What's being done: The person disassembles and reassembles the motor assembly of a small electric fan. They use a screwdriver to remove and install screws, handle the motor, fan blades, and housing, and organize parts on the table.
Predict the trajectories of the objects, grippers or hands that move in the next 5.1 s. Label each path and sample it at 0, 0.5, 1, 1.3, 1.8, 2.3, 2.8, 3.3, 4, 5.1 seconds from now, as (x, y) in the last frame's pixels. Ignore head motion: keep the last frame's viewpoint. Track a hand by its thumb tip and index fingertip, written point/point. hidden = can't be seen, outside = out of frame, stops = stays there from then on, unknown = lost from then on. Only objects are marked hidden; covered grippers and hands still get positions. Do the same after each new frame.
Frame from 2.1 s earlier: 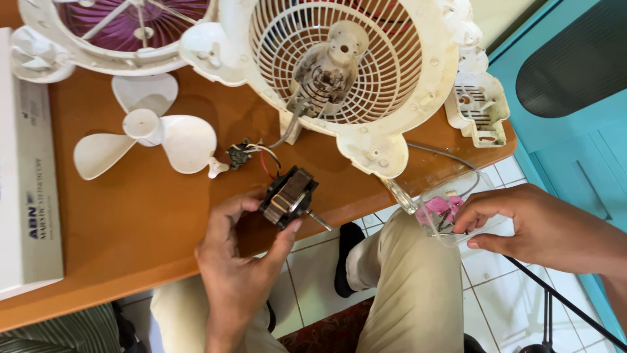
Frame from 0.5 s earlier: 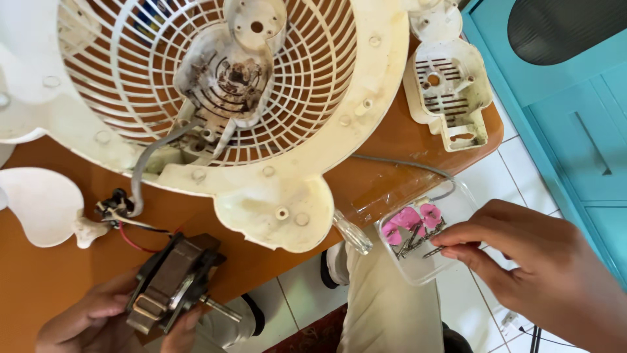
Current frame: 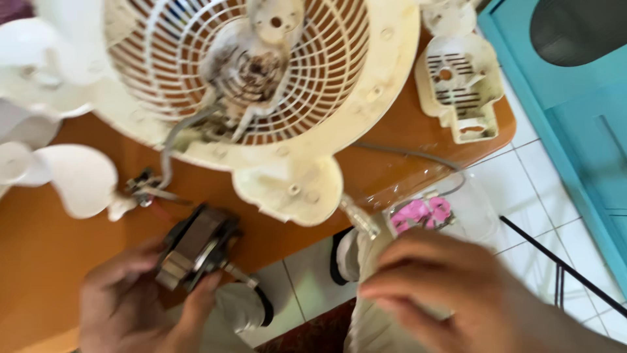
small black and metal fan motor: (197, 247) (212, 247) (216, 258) (215, 268) (218, 286) (199, 289) (192, 287) (194, 290) (191, 296) (188, 298)
yellow screwdriver with clear handle: (353, 211) (353, 211) (353, 211) (353, 211) (353, 211) (353, 207) (356, 270) (345, 275) (340, 278) (322, 289)
long metal screw: (370, 236) (260, 230) (261, 239) (272, 244) (257, 263) (238, 288) (230, 283) (232, 285) (224, 290) hidden
left hand: (213, 281)/(155, 257) (220, 285)/(183, 227) (218, 301)/(195, 232) (211, 310)/(197, 240) (202, 328)/(204, 257) (197, 325)/(181, 262) (200, 324)/(174, 257) (199, 327)/(176, 259) (197, 333)/(171, 263) (196, 333)/(167, 268)
right hand: (385, 305)/(377, 289) (276, 249)/(270, 228) (273, 255)/(271, 238) (282, 255)/(279, 239) (255, 280)/(258, 242) (329, 260)/(335, 235) (358, 311)/(356, 278) (340, 315)/(342, 286) (326, 311)/(341, 294) (306, 315)/(293, 323)

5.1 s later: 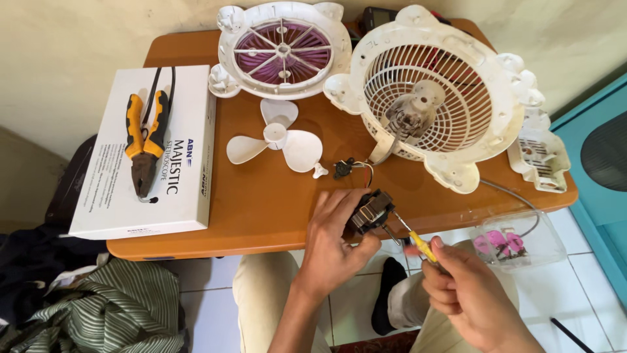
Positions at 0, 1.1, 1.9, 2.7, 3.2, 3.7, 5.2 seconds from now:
small black and metal fan motor: (371, 212) (375, 218) (372, 216) (343, 243) (336, 252) (356, 236) (367, 220)
yellow screwdriver with clear handle: (427, 251) (415, 243) (421, 239) (386, 267) (391, 270) (398, 263) (408, 249)
left hand: (368, 235)/(366, 191) (369, 237)/(369, 193) (368, 237)/(370, 194) (340, 263)/(337, 219) (327, 258)/(333, 223) (350, 251)/(352, 212) (354, 244)/(365, 199)
right hand: (432, 245)/(415, 257) (425, 247)/(421, 246) (424, 246)/(423, 248) (386, 269)/(384, 277) (390, 287)/(391, 290) (394, 272)/(389, 276) (413, 259)/(413, 259)

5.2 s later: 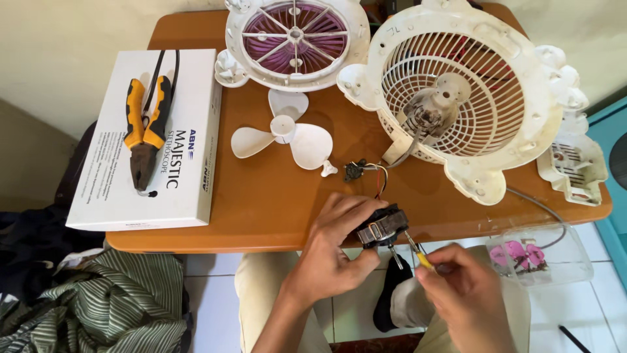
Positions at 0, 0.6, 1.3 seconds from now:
yellow screwdriver with clear handle: (425, 262) (432, 265) (434, 274)
left hand: (366, 252)/(381, 203) (370, 260)/(386, 209) (399, 258)/(389, 210)
right hand: (429, 270)/(429, 269) (430, 272)/(433, 264) (441, 283)/(441, 279)

